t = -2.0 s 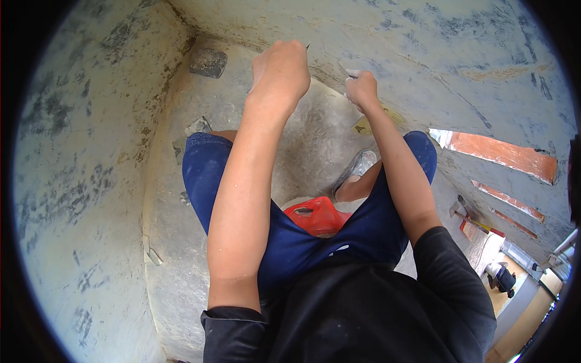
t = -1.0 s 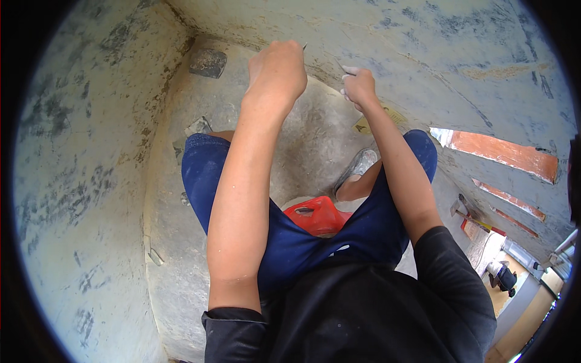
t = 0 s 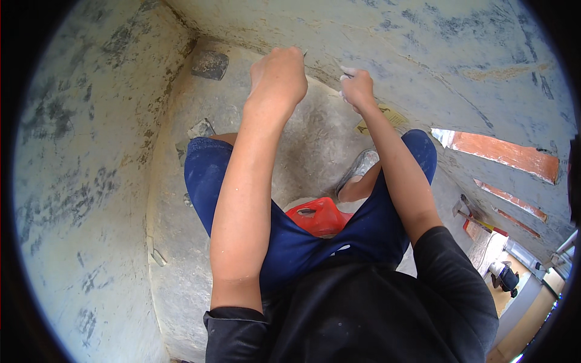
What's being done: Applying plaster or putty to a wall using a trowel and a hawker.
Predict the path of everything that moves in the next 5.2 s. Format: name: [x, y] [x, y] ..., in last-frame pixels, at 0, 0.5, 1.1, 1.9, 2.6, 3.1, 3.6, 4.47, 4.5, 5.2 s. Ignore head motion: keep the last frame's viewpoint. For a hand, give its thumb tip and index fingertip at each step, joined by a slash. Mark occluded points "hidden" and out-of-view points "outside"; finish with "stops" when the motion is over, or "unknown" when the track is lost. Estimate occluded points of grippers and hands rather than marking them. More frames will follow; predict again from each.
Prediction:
left hand: [296, 72]/[288, 72] [296, 72]/[288, 72] [293, 75]/[286, 73] [292, 77]/[288, 76] [297, 76]/[290, 75] [296, 76]/[288, 75] [293, 78]/[287, 78] [287, 84]/[292, 80] stops
right hand: [345, 79]/[344, 70] [344, 78]/[341, 69] [340, 79]/[337, 71] [340, 79]/[336, 69] [340, 76]/[337, 67] [341, 73]/[339, 65] [346, 84]/[344, 77] [343, 84]/[344, 83] stops

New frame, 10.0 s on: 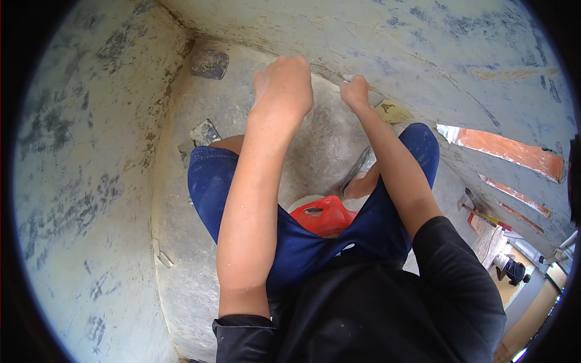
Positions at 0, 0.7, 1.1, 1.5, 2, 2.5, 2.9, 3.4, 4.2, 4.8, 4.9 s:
small metal putty scraper: [347, 77] [348, 77] [347, 77] [354, 78] [358, 79] [358, 81] [360, 80] [358, 78] stops
left hand: [292, 87]/[296, 84] [299, 85]/[294, 83] [297, 84]/[295, 81] [291, 84]/[290, 84] [297, 85]/[302, 81] [306, 83]/[299, 82] [300, 84]/[305, 81] [300, 83]/[303, 80] [307, 81]/[300, 80] [307, 81]/[299, 81] [300, 84]/[305, 81]
right hand: [346, 82]/[346, 76] [347, 82]/[349, 76] [347, 81]/[347, 75] [352, 83]/[353, 77] [357, 85]/[357, 79] [357, 87]/[356, 81] [359, 87]/[359, 80] [359, 84]/[357, 77] stops

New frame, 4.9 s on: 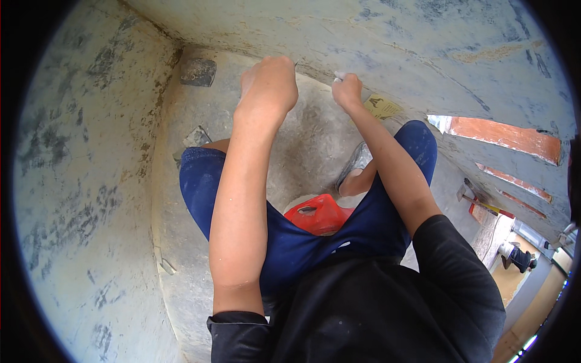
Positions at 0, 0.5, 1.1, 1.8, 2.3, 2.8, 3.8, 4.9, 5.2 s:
small metal putty scraper: [339, 74] [338, 74] [341, 74] [351, 77] [346, 73] [343, 73] [345, 81] [339, 79] [337, 78]
left hand: [277, 87]/[282, 83] [274, 88]/[279, 85] [281, 84]/[279, 83] [283, 87]/[287, 82] [297, 81]/[288, 81] [285, 86]/[289, 82] [290, 84]/[283, 84] [278, 90]/[282, 86] [279, 90]/[283, 86]
right hand: [340, 79]/[339, 72] [339, 81]/[339, 75] [340, 80]/[339, 73] [349, 82]/[348, 77] [345, 82]/[345, 76] [345, 81]/[344, 72] [344, 87]/[345, 84] [337, 86]/[338, 82] [335, 85]/[338, 83]

